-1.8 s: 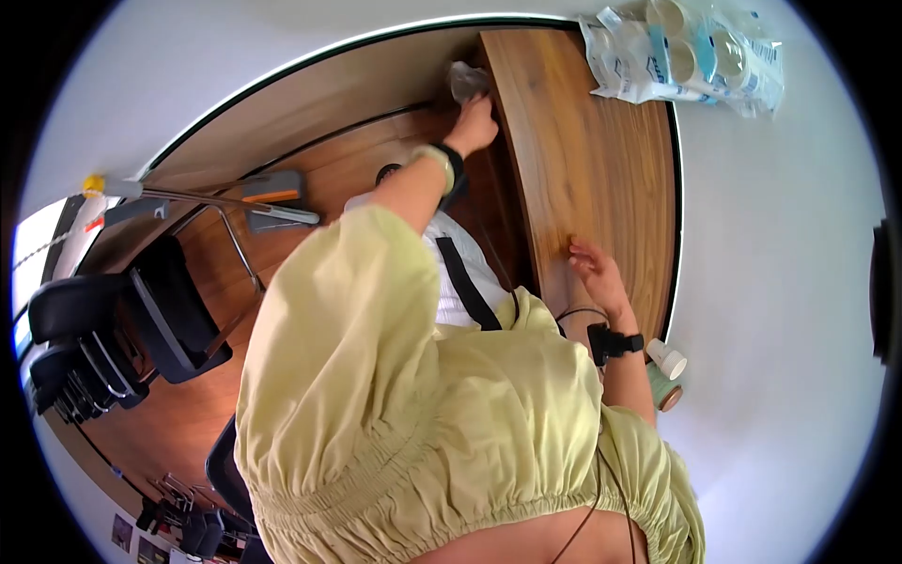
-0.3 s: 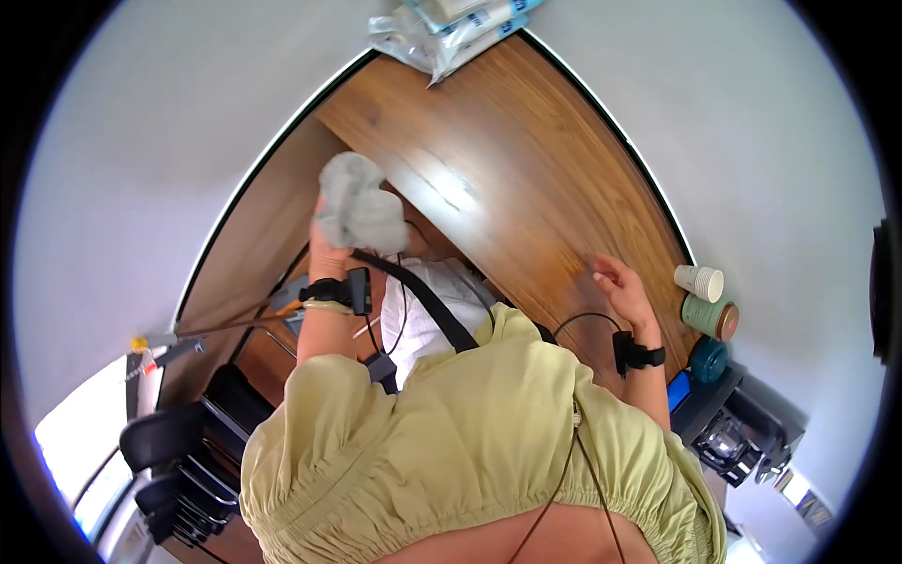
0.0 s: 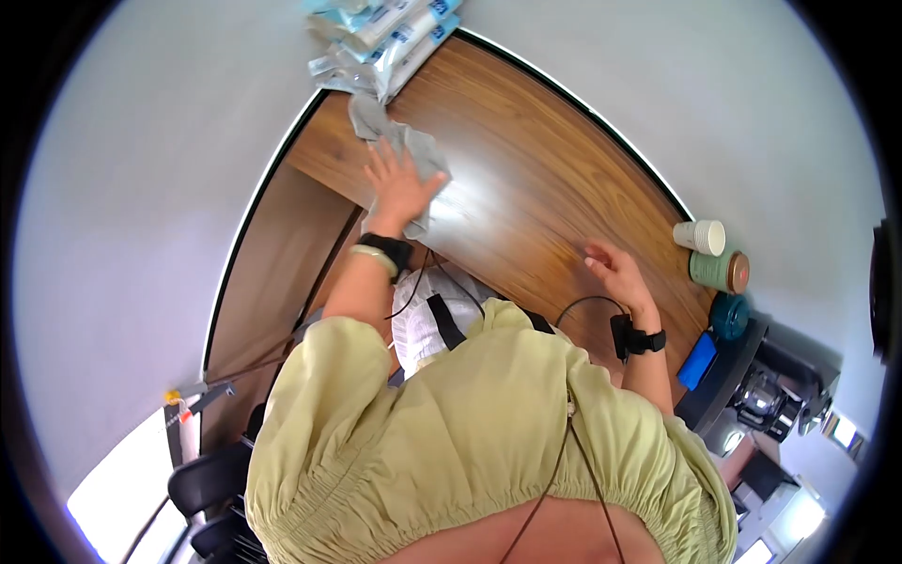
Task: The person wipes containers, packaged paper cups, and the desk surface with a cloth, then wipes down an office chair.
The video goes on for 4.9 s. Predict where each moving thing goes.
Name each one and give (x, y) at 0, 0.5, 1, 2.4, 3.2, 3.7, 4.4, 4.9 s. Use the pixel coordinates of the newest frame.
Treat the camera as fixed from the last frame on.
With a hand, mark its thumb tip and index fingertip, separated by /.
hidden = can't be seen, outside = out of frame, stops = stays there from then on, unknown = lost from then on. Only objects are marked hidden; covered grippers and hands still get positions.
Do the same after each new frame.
gray cleaning cloth: (404, 152) (564, 258) (443, 255) (208, 309) (146, 450) (196, 366) (377, 262) (506, 231)
left hand: (439, 174)/(400, 140) (542, 304)/(569, 275) (436, 264)/(446, 252) (194, 353)/(196, 334) (126, 448)/(126, 462) (182, 397)/(166, 391) (322, 321)/(318, 294) (442, 241)/(442, 166)
right hand: (589, 262)/(590, 242) (580, 282)/(585, 263) (466, 227)/(461, 216) (220, 224)/(219, 234) (146, 461)/(158, 453) (219, 324)/(237, 318) (464, 220)/(462, 221) (603, 255)/(622, 239)

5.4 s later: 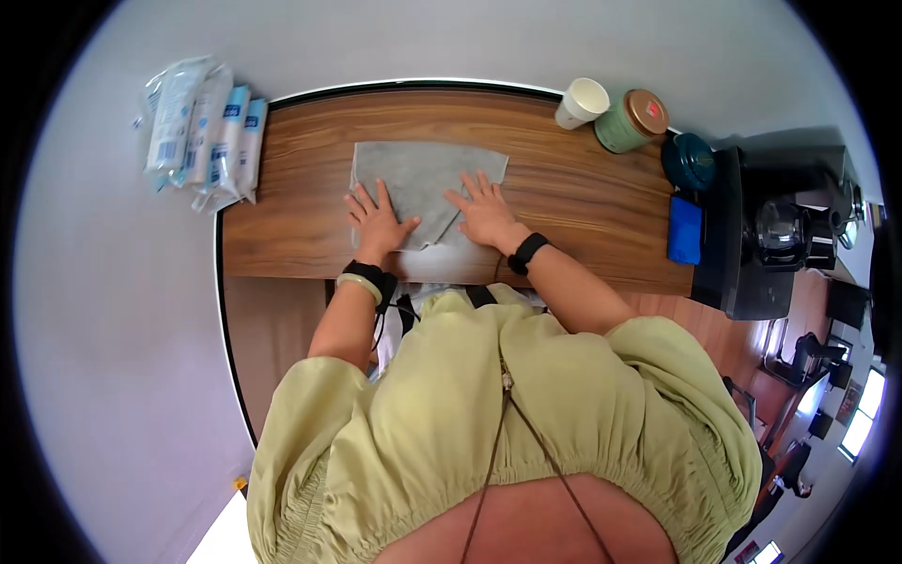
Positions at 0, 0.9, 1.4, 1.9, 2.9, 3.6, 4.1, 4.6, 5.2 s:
gray cleaning cloth: (426, 186) (587, 202) (631, 232) (635, 268) (670, 397) (599, 458) (562, 431) (569, 423) (573, 381)
black mesh office chair: (414, 563) (414, 563) (414, 563) (414, 563) (414, 563) (499, 490) (487, 479) (502, 478) (514, 448)
left hand: (418, 221)/(376, 181) (569, 241)/(560, 206) (608, 264)/(606, 238) (621, 282)/(621, 268) (674, 398)/(663, 391) outside (524, 563)/(510, 561) outside (565, 548)/(540, 548)
right hand: (465, 225)/(449, 192) (606, 229)/(610, 212) (647, 262)/(645, 237) (653, 294)/(648, 282) (679, 409)/(670, 392) (592, 459)/(585, 454) (559, 422)/(553, 422) (570, 416)/(564, 417) (574, 374)/(567, 377)

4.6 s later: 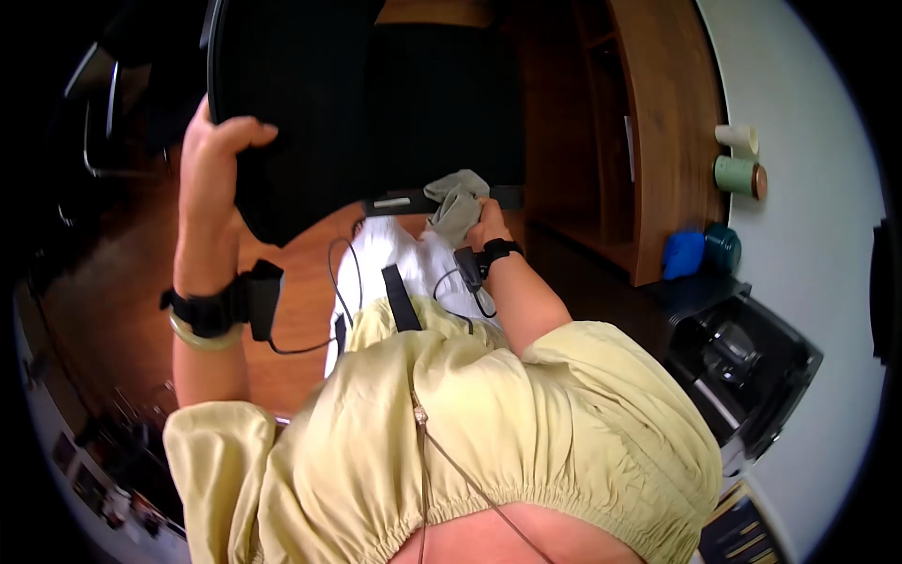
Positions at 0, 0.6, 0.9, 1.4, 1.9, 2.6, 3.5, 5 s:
gray cleaning cloth: (457, 202) (517, 187) (551, 200) (538, 228) (355, 192) outside (156, 8) hidden
black mesh office chair: (366, 113) (407, 132) (458, 113) (476, 97) (489, 97) (489, 97) (489, 97) hidden
left hand: (264, 125)/(267, 93) (353, 199)/(329, 140) (468, 194)/(432, 128) (491, 175)/(440, 111) (230, 126)/(260, 96) outside unknown
right hand: (475, 195)/(463, 192) (534, 182)/(524, 175) (561, 203)/(555, 195) (551, 234)/(544, 230) (360, 199)/(364, 185) (194, 3)/outside (184, 10)/outside unknown

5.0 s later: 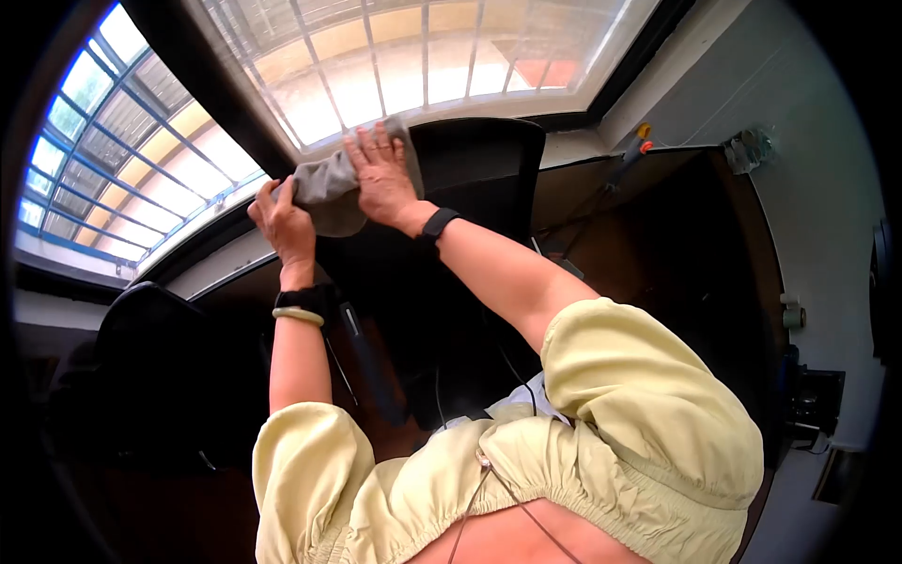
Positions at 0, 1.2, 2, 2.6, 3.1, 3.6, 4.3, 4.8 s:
gray cleaning cloth: (345, 180) (424, 182) (516, 219) (442, 269) (486, 271) (409, 321) (506, 379) (424, 300)
left hand: (286, 202)/(292, 178) (394, 184)/(405, 147) (508, 217)/(541, 208) (427, 269)/(453, 259) (470, 285)/(484, 274) (412, 359)/(400, 343) (485, 383)/(490, 383) (396, 316)/(396, 301)
right hand: (362, 177)/(348, 139) (429, 208)/(456, 176) (509, 241)/(519, 240) (448, 276)/(449, 273) (469, 288)/(479, 271) (424, 336)/(411, 331) (517, 389)/(514, 382) (441, 320)/(427, 303)

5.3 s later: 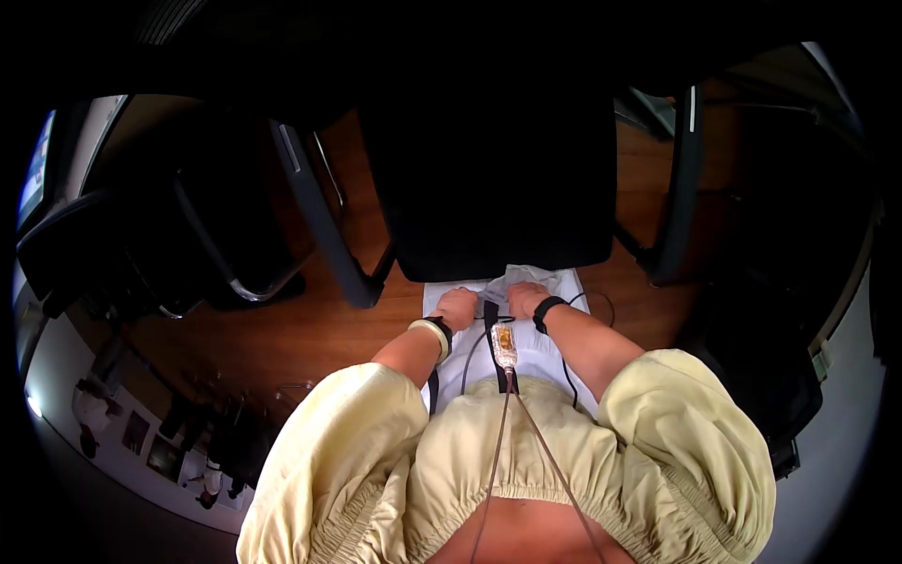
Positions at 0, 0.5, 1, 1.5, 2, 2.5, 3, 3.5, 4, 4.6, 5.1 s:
gray cleaning cloth: (500, 289) (526, 84) (524, 276) (470, 99) (428, 182) (502, 293) (558, 113) (541, 301) (445, 113) (481, 282) (556, 157)
left hand: (464, 307)/(464, 301) (478, 93)/(495, 64) (508, 285)/(517, 279) (426, 105)/(438, 85) (405, 194)/(390, 172) (471, 300)/(473, 289) (509, 127)/(523, 100) (502, 297)/(511, 292) (386, 119)/(391, 98) (468, 288)/(446, 276) (519, 175)/(531, 150)
right hand: (512, 299)/(511, 295) (551, 101)/(544, 78) (557, 300)/(544, 290) (523, 124)/(508, 91) (473, 199)/(449, 175) (542, 293)/(531, 289) (596, 134)/(587, 114) (574, 308)/(568, 300) (492, 144)/(463, 113) (513, 295)/(494, 286) (593, 185)/(582, 167)

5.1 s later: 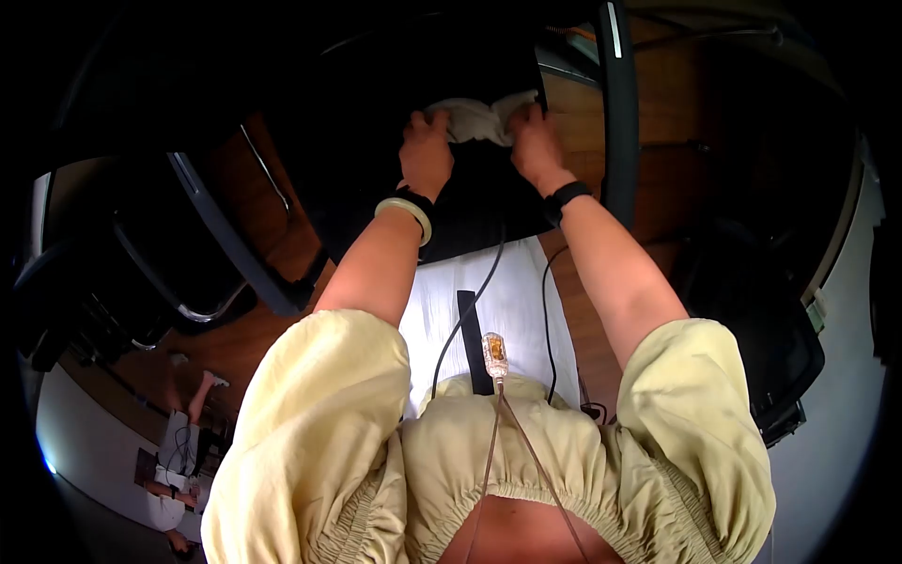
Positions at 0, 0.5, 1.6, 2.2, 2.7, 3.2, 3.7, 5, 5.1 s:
gray cleaning cloth: (476, 120) (501, 260) (717, 381) (408, 342) (392, 381) (296, 417) (305, 387) hidden hidden
black mesh office chair: (395, 78) (395, 78) (395, 78) (371, 77) (385, 65) (463, 130) (587, 156) (684, 251) (679, 252)
left hand: (436, 147)/(445, 117) (454, 268)/(458, 255) (465, 504)/(491, 458) (405, 378)/(382, 343) (379, 413)/(359, 387) (312, 435)/(301, 406) (289, 417)/(280, 380) unknown
right hand: (526, 145)/(511, 127) (538, 262)/(535, 249) (831, 271)/(857, 254) (623, 199)/(643, 180) (592, 189)/(612, 172) (549, 316)/(575, 303) (536, 351)/(547, 344) (391, 143)/(462, 160) (394, 144)/(459, 167)

